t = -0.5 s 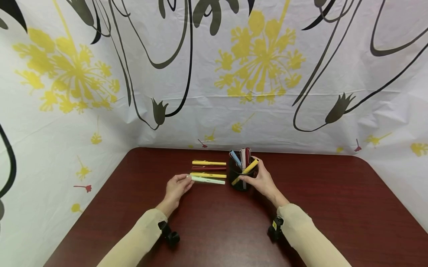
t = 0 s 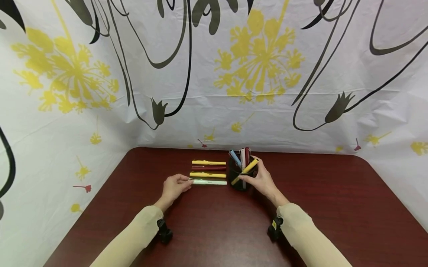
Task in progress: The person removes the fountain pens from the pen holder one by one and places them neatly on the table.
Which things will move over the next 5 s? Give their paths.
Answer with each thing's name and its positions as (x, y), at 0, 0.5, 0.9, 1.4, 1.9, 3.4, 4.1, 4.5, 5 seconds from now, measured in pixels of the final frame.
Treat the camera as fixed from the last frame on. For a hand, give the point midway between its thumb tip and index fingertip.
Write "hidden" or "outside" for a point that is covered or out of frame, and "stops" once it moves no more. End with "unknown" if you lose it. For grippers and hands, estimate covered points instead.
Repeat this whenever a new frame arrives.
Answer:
yellow fountain pen: (245, 171) (245, 171) (245, 171) (245, 171) (245, 171) (245, 171) (245, 171) (254, 162) (251, 160)
left hand: (195, 181) (196, 180) (196, 181) (196, 181) (196, 181) (213, 168) (256, 160) (261, 161) (258, 159)

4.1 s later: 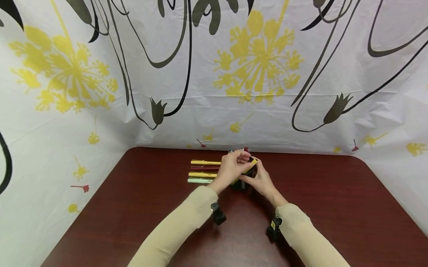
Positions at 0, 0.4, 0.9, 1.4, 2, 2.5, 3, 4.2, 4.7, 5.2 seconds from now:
yellow fountain pen: (248, 167) (254, 162) (251, 160) (237, 165) (223, 160) (217, 160) (207, 166) (205, 185) stops
left hand: (255, 160) (260, 162) (257, 159) (240, 151) (215, 148) (204, 151) (194, 159) (192, 180) (192, 183) (193, 186)

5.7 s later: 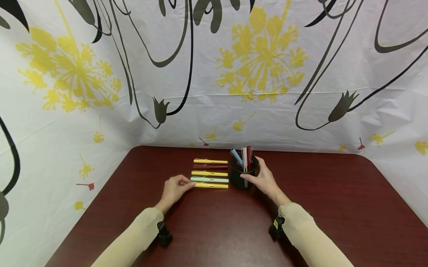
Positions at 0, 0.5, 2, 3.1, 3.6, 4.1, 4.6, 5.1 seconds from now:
left hand: (197, 184) (197, 185) (198, 185) (224, 166) (236, 154) (236, 150) (239, 151) (239, 152)

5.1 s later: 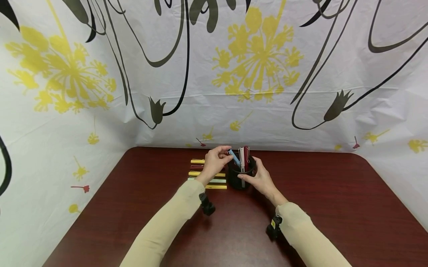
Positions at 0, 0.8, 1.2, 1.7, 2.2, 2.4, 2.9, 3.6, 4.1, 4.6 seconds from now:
light blue fountain pen: (239, 163) (239, 163) (238, 162) (236, 161) (225, 153) (220, 150) (212, 157) (208, 182) (206, 192) (205, 195)
left hand: (236, 152) (239, 154) (240, 156) (237, 154) (219, 147) (210, 145) (198, 152) (195, 174) (193, 183) (193, 187)

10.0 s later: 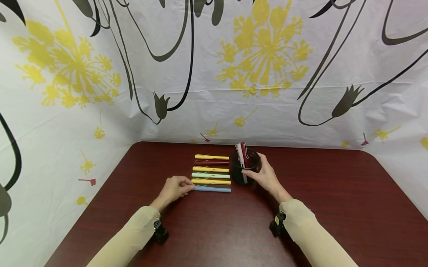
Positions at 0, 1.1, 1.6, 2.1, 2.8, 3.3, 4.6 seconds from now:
left hand: (198, 188) (198, 180) (217, 169) (234, 153) (242, 145) stops

